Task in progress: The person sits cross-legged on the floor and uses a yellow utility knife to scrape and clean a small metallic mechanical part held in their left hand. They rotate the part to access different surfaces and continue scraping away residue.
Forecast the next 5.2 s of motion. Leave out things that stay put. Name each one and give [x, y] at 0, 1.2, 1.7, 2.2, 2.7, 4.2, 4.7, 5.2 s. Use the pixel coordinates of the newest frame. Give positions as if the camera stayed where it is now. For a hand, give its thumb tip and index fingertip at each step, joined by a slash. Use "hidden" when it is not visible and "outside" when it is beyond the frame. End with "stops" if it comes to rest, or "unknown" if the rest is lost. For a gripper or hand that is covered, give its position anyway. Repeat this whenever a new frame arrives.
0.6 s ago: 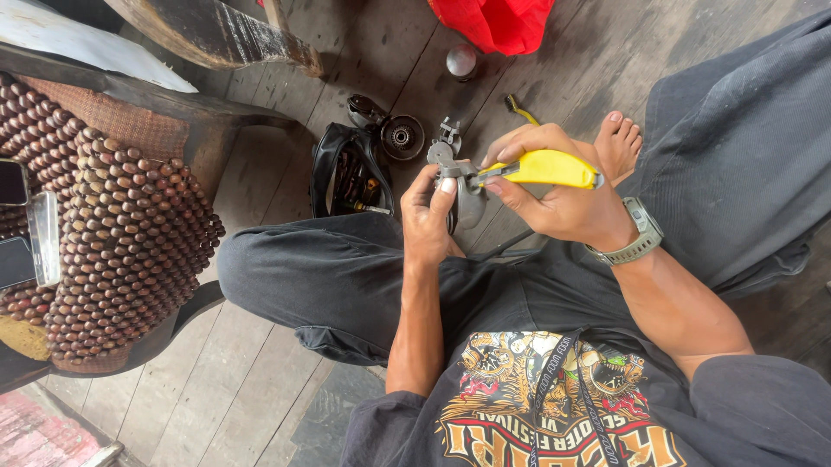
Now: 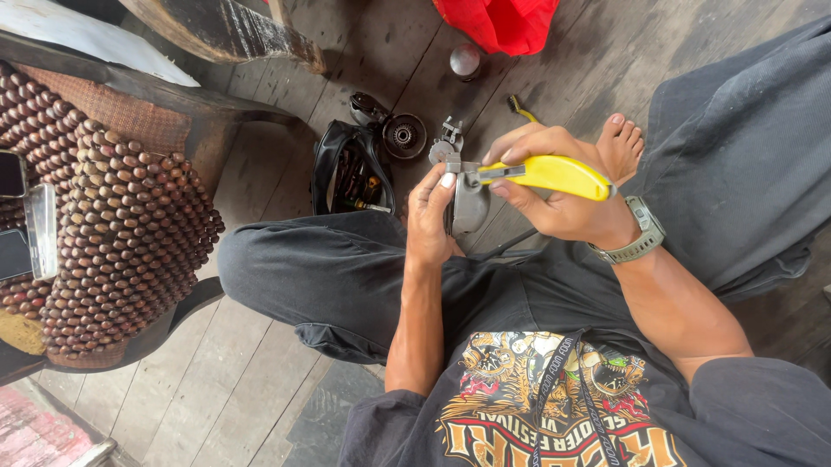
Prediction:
yellow utility knife: [545, 174] [576, 159] [556, 174] [572, 163] [606, 138] [563, 142] [584, 132] [571, 163]
left hand: [451, 175]/[469, 171] [456, 183]/[481, 166] [456, 173]/[479, 165] [459, 171]/[478, 165] [451, 182]/[483, 161] [453, 178]/[476, 167] [449, 181]/[488, 158] [448, 194]/[484, 166]
right hand: [495, 182]/[511, 162] [521, 146]/[547, 127] [500, 179]/[519, 158] [515, 167]/[540, 145] [550, 134]/[574, 120] [498, 154]/[524, 137] [532, 140]/[543, 120] [507, 162]/[517, 145]

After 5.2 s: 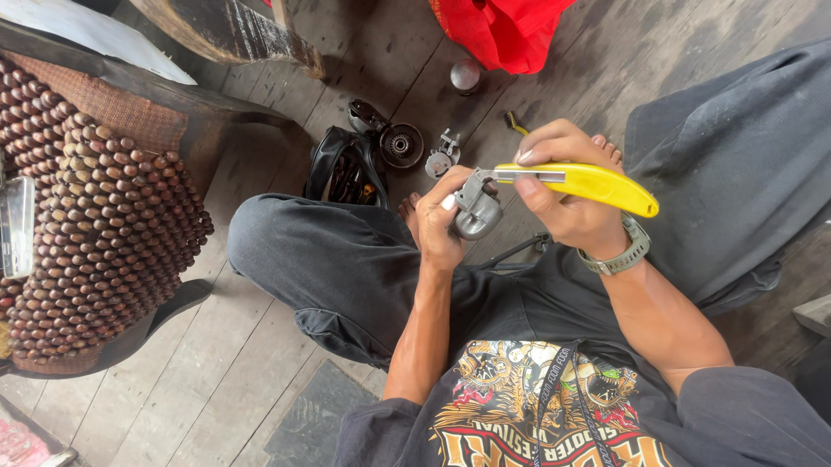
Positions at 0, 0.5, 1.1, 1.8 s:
yellow utility knife: [579, 182] [571, 204] [568, 219] [567, 218]
right hand: [518, 177]/[527, 161] [511, 204]/[512, 183] [509, 212]/[515, 193] [508, 213]/[511, 192]

